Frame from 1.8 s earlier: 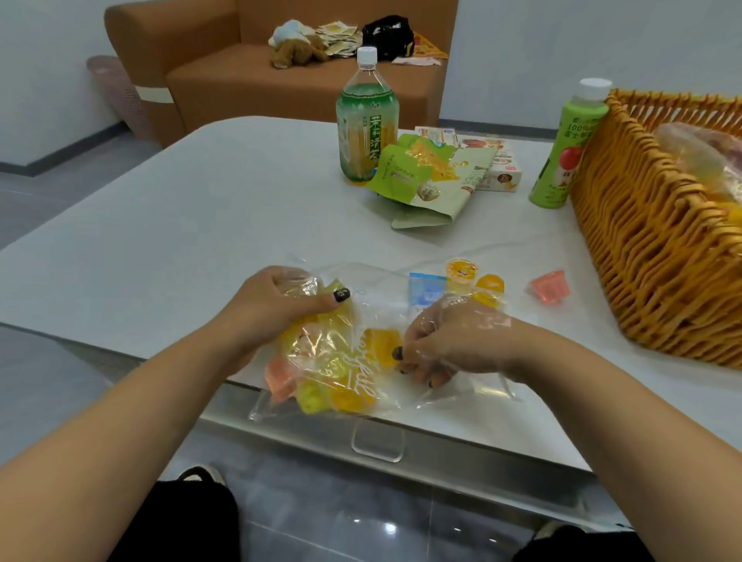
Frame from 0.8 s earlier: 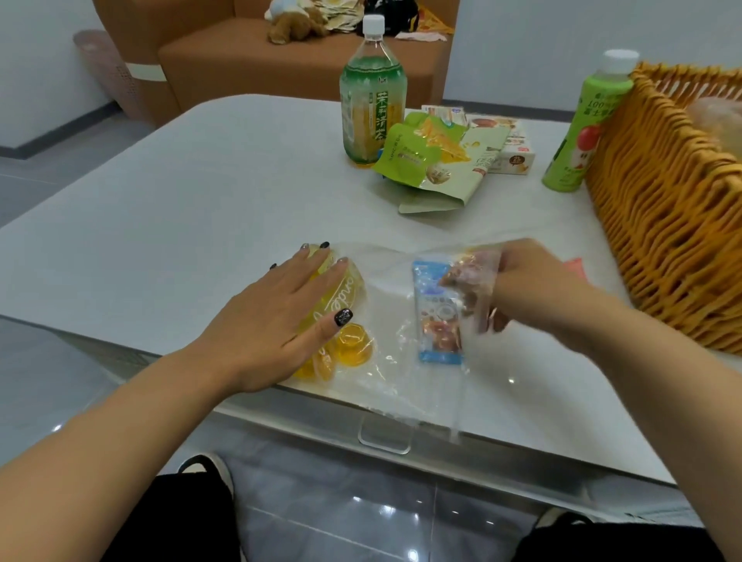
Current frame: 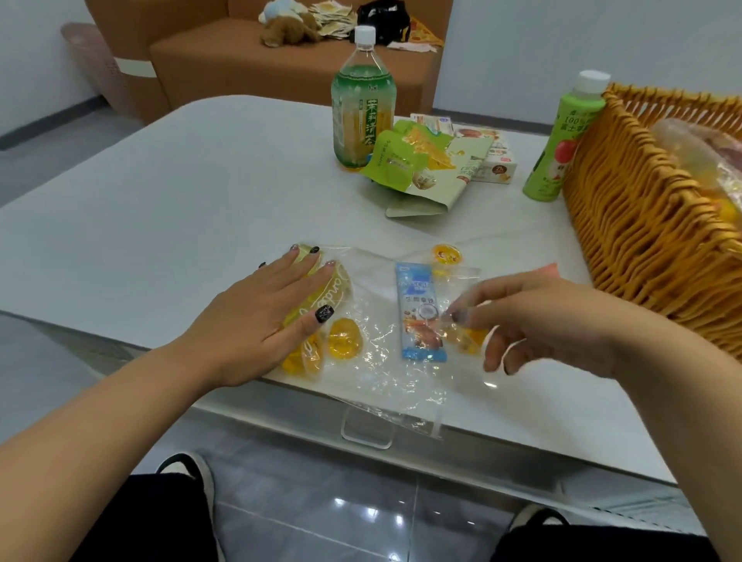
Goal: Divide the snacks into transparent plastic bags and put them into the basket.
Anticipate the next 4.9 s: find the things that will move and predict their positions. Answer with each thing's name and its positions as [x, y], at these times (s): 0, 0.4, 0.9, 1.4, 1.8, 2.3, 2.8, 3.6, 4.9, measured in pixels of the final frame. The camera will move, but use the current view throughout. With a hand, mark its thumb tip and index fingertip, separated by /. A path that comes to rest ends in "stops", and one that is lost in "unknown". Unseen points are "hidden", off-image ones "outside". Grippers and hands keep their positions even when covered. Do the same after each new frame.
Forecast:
clear plastic bag of jelly cups: [371, 330] [368, 329] [362, 330] [365, 330] [366, 329] [362, 329] [345, 321] [356, 326] [350, 327]
orange jelly cup: [468, 336] [406, 316] [352, 301] [352, 300] [352, 300] [352, 300] [352, 300] [352, 300] hidden
orange jelly cup with printed lid: [446, 257] [446, 257] [446, 257] [446, 257] [434, 255] [488, 372] [419, 364] [329, 354] [338, 353]
pink jelly cup: [548, 270] [548, 270] [548, 270] [539, 309] [532, 344] [521, 390] [401, 360] [373, 352] [350, 281]
left hand: [322, 310]/[336, 262] [323, 308]/[337, 262] [323, 309]/[337, 258] [322, 311]/[335, 263] [318, 310]/[335, 265] [321, 314]/[335, 262] [320, 316]/[334, 265] [322, 319]/[333, 267] [325, 315]/[317, 244]
right hand: [457, 321]/[446, 322] [395, 317]/[394, 299] [370, 324]/[343, 285] [485, 243]/[519, 215] [420, 273]/[423, 242] [449, 348]/[471, 370] [347, 317]/[347, 320] [343, 380]/[345, 352] [350, 298]/[361, 299]

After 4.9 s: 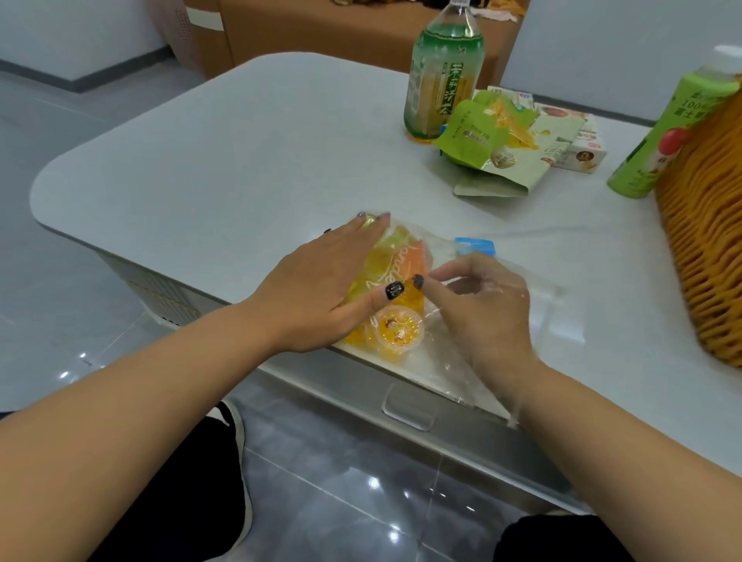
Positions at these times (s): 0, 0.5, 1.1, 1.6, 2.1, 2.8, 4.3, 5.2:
clear plastic bag of jelly cups: [417, 304] [409, 298] [416, 258] [472, 286] [469, 303] [462, 301] [467, 338] [478, 356]
pink jelly cup: [413, 260] [413, 260] [433, 236] [503, 273] hidden hidden hidden hidden
left hand: [397, 286]/[391, 212] [433, 381]/[448, 291] [465, 265]/[489, 223] [415, 148]/[470, 137] [406, 185]/[455, 190] [397, 180]/[447, 192] [417, 248]/[411, 224] [450, 256]/[436, 207]
right hand: [418, 273]/[430, 276] [481, 308]/[455, 301] [583, 246]/[553, 236] [597, 260]/[554, 220] [559, 251]/[522, 243] [569, 206]/[538, 206] [607, 278]/[586, 242] [567, 413]/[562, 393]

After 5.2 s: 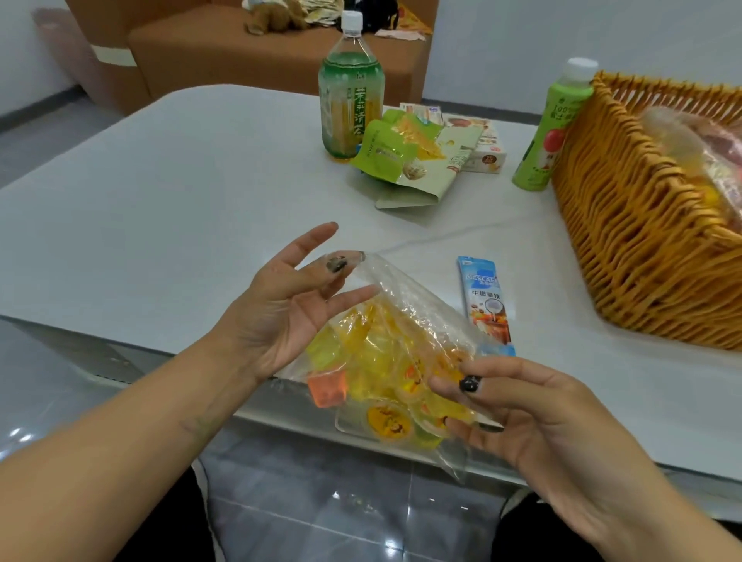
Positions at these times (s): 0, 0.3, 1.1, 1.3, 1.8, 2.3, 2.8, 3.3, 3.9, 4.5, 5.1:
clear plastic bag of jelly cups: [388, 362] [376, 315] [357, 321] [361, 319] [362, 319] [378, 324] [377, 325] [375, 331] [368, 319] [360, 322] [363, 330]
left hand: [348, 275]/[342, 228] [340, 244]/[335, 198] [294, 310]/[271, 274] [288, 316]/[288, 286] [297, 314]/[300, 310] [316, 317]/[360, 219] [367, 368]/[384, 278] [376, 381]/[383, 286] [379, 375]/[360, 264] [333, 293]/[282, 260] [331, 325]/[330, 290]
right hand: [467, 400]/[460, 383] [456, 311]/[457, 297] [446, 305]/[447, 288] [443, 304]/[443, 289] [438, 314]/[443, 303] [442, 306]/[432, 304] [449, 314]/[449, 320] [383, 222]/[383, 251] [391, 236]/[370, 268] [400, 249]/[378, 271] [377, 346]/[351, 266]

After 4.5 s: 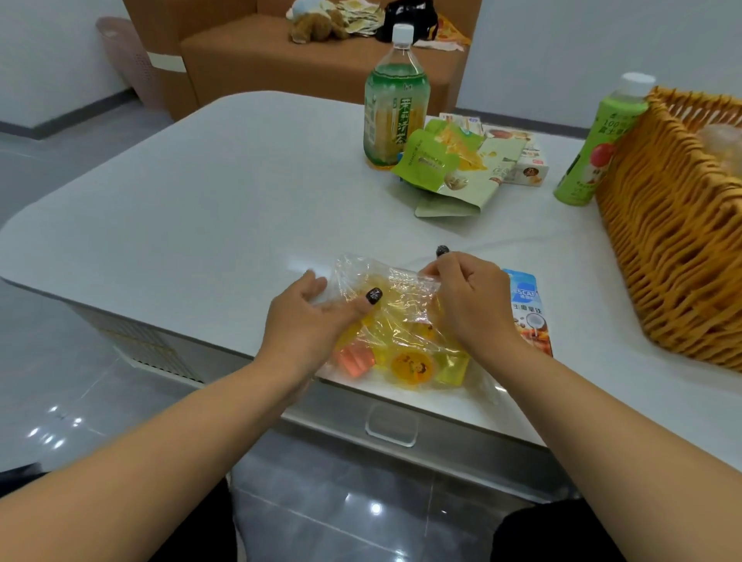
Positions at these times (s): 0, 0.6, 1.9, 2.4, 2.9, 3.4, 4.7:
clear plastic bag of jelly cups: [400, 328] [406, 336] outside outside outside outside outside
left hand: [377, 298]/[325, 263] [376, 329]/[374, 294] outside outside outside outside [590, 321]/[588, 247]
right hand: [443, 258]/[420, 279] [420, 353]/[394, 272] outside outside outside outside [698, 333]/[710, 262]

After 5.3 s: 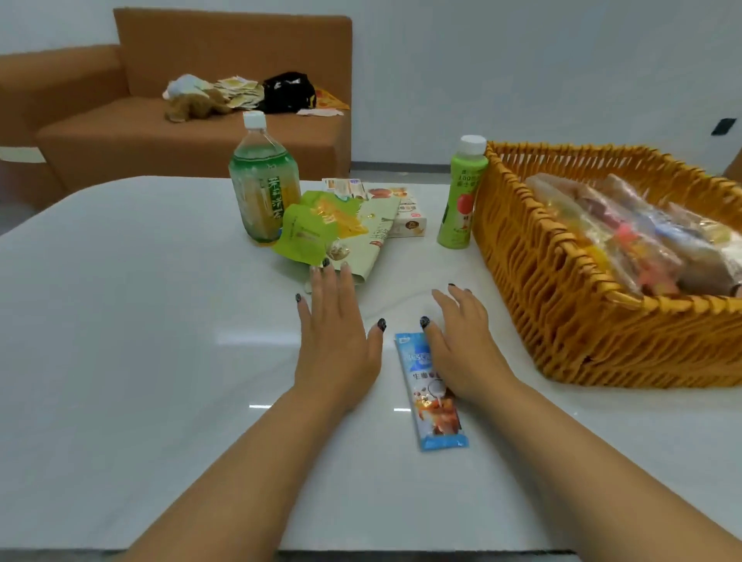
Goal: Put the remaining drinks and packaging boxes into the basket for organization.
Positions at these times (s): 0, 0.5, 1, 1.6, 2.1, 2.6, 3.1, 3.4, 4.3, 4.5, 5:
green snack pouches: [336, 232] [336, 232] [336, 232] [336, 232] [336, 226] [327, 201] [385, 100] [493, 24] [599, 125] [592, 144] [574, 178]
left hand: [376, 309]/[334, 258] [389, 308]/[354, 256] [412, 228]/[366, 173] [409, 226]/[366, 176] [375, 256]/[353, 213] [331, 229]/[326, 196] [373, 97]/[386, 81] [499, 11]/[500, 0] [539, 120]/[548, 122] [539, 123]/[549, 127] [526, 165]/[539, 159]
right hand: [428, 317]/[436, 284] [436, 323]/[448, 298] [448, 264]/[449, 266] [508, 117]/[486, 109] [489, 207]/[481, 165] [488, 212]/[476, 185] [477, 148]/[449, 93] [547, 79]/[526, 3] [630, 126]/[619, 108] [617, 159]/[611, 142] [582, 192]/[589, 202]

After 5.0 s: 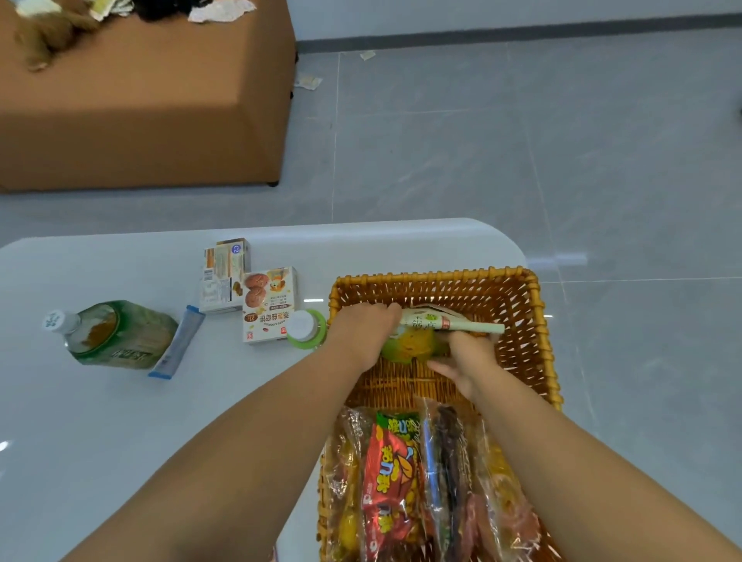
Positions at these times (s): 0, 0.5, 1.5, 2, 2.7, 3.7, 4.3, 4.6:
white biscuit box with blue logo: [224, 275] [224, 275] [224, 275] [223, 261] [203, 267] [433, 358] [407, 361] [411, 366]
left hand: [368, 330]/[389, 311] [365, 324]/[377, 282] [240, 317]/[210, 298] [243, 277]/[228, 255] [178, 264]/[208, 257] [300, 349]/[318, 328] [369, 350]/[352, 328] [391, 358]/[379, 344]
right hand: [438, 337]/[457, 327] [422, 330]/[422, 325] [306, 257]/[296, 236] [332, 265]/[338, 278] [327, 264]/[335, 277] [469, 338]/[468, 326] [439, 358]/[439, 350] [424, 360]/[433, 358]

